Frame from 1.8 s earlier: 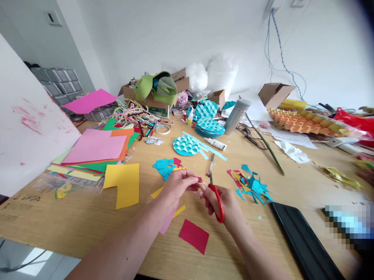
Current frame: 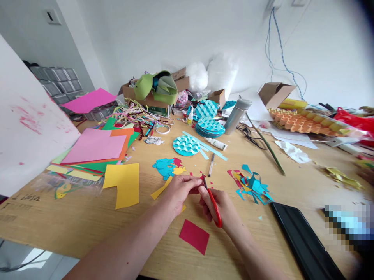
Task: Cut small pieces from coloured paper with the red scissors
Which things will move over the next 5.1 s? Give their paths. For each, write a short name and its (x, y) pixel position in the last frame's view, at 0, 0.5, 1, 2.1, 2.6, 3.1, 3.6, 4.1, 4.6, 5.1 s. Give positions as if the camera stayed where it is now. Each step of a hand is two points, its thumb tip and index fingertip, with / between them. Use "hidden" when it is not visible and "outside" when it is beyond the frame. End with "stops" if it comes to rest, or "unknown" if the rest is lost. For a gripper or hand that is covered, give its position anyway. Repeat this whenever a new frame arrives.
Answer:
red-handled scissors: (212, 201) (213, 201) (213, 201) (222, 194) (220, 194) (214, 203) stops
left hand: (204, 181)/(205, 183) (203, 181)/(204, 185) (203, 180)/(204, 184) (205, 184)/(203, 187) (204, 181)/(201, 183) (203, 178)/(201, 179) stops
right hand: (196, 188)/(201, 204) (196, 188)/(202, 205) (196, 188)/(204, 206) (207, 180)/(207, 195) (207, 180)/(205, 198) (195, 190)/(202, 208) (195, 190)/(204, 208) stops

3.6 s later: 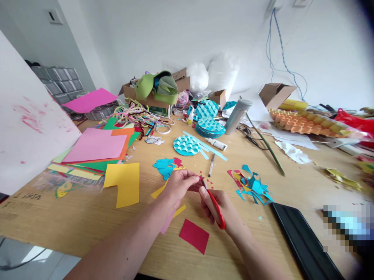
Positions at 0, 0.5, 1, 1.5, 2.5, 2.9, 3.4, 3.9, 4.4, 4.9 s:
red-handled scissors: (213, 203) (213, 202) (213, 202) (213, 202) (224, 193) (215, 200) stops
left hand: (203, 178)/(201, 179) (203, 178)/(201, 178) (203, 178)/(202, 179) (200, 178)/(199, 178) (205, 189)/(205, 189) (202, 178)/(200, 179) (203, 181)/(201, 182) stops
right hand: (195, 189)/(204, 208) (195, 190)/(204, 209) (196, 190)/(205, 209) (195, 190)/(206, 209) (205, 182)/(207, 192) (200, 185)/(201, 203) (195, 189)/(202, 206) (195, 190)/(202, 206) stops

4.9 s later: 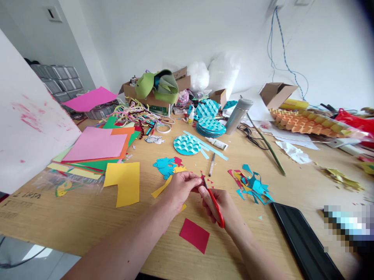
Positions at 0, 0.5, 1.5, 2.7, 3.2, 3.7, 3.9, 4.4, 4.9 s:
red-handled scissors: (213, 201) (213, 201) (221, 194) (214, 201) (212, 202) (212, 202) (212, 202) (211, 201) (219, 195)
small red paper piece: (202, 180) (201, 180) (204, 190) (198, 177) (198, 181) (199, 181) (199, 181) (199, 182) hidden
left hand: (203, 180)/(202, 182) (203, 181)/(202, 182) (205, 190)/(205, 193) (201, 179)/(198, 180) (203, 183)/(199, 183) (200, 183)/(199, 184) (200, 183)/(199, 184) (200, 183)/(199, 184) (194, 176)/(194, 177)
right hand: (195, 189)/(205, 207) (196, 189)/(205, 207) (203, 187)/(205, 193) (195, 190)/(202, 209) (195, 191)/(201, 210) (194, 191)/(204, 210) (193, 192)/(206, 211) (192, 191)/(206, 211) (215, 174)/(213, 202)

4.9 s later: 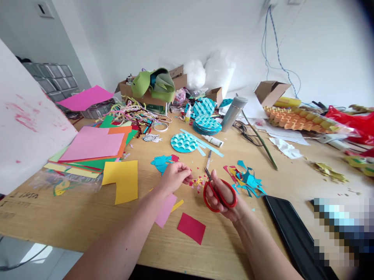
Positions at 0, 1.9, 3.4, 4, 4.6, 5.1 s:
red-handled scissors: (215, 189) (249, 175) (239, 175) (213, 187) (212, 187) (206, 187)
left hand: (191, 172)/(191, 173) (189, 168)/(188, 168) (188, 181)/(191, 175) stops
right hand: (211, 170)/(209, 196) (242, 166)/(241, 171) (230, 168)/(228, 171) (210, 181)/(210, 184) (208, 181)/(203, 176) (203, 181)/(201, 181)

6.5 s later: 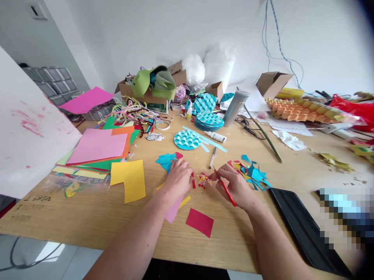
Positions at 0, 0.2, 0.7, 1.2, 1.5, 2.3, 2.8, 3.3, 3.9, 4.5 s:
red-handled scissors: (224, 187) (223, 186) (226, 185) (218, 190) (224, 184) (226, 185) (230, 181) (231, 180) stops
left hand: (192, 177)/(194, 175) (191, 176)/(195, 174) (188, 179)/(200, 175) (188, 177)/(196, 174) (190, 176)/(195, 172) (193, 180)/(193, 174) (187, 177)/(191, 176) (185, 181)/(189, 181) (188, 186)/(191, 185) (188, 186)/(190, 186)
right hand: (216, 182)/(212, 184) (217, 182)/(213, 183) (220, 181)/(215, 181) (211, 183)/(207, 182) (216, 179)/(215, 182) (219, 180)/(218, 185) (225, 178)/(220, 179) (227, 176)/(220, 176) stops

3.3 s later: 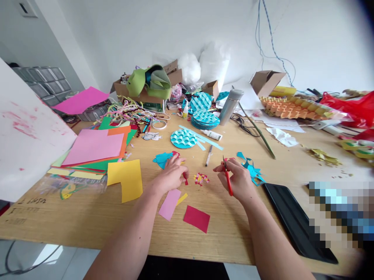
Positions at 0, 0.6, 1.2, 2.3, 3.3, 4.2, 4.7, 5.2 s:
narrow red paper strip: (185, 179) (186, 178) (186, 180) (184, 182) (183, 182) (192, 173) (213, 173) (210, 178)
left hand: (183, 179)/(186, 179) (185, 184)/(188, 183) (185, 183)/(187, 183) (177, 176)/(182, 181) (181, 180)/(179, 181) (185, 175)/(185, 179) (206, 176)/(207, 179) (209, 181)/(207, 182)
right hand: (222, 173)/(216, 173) (223, 173)/(218, 173) (223, 173)/(217, 173) (225, 171)/(218, 169) (226, 171)/(220, 170) (223, 171)/(218, 171) (217, 165)/(215, 171) (210, 170)/(213, 175)

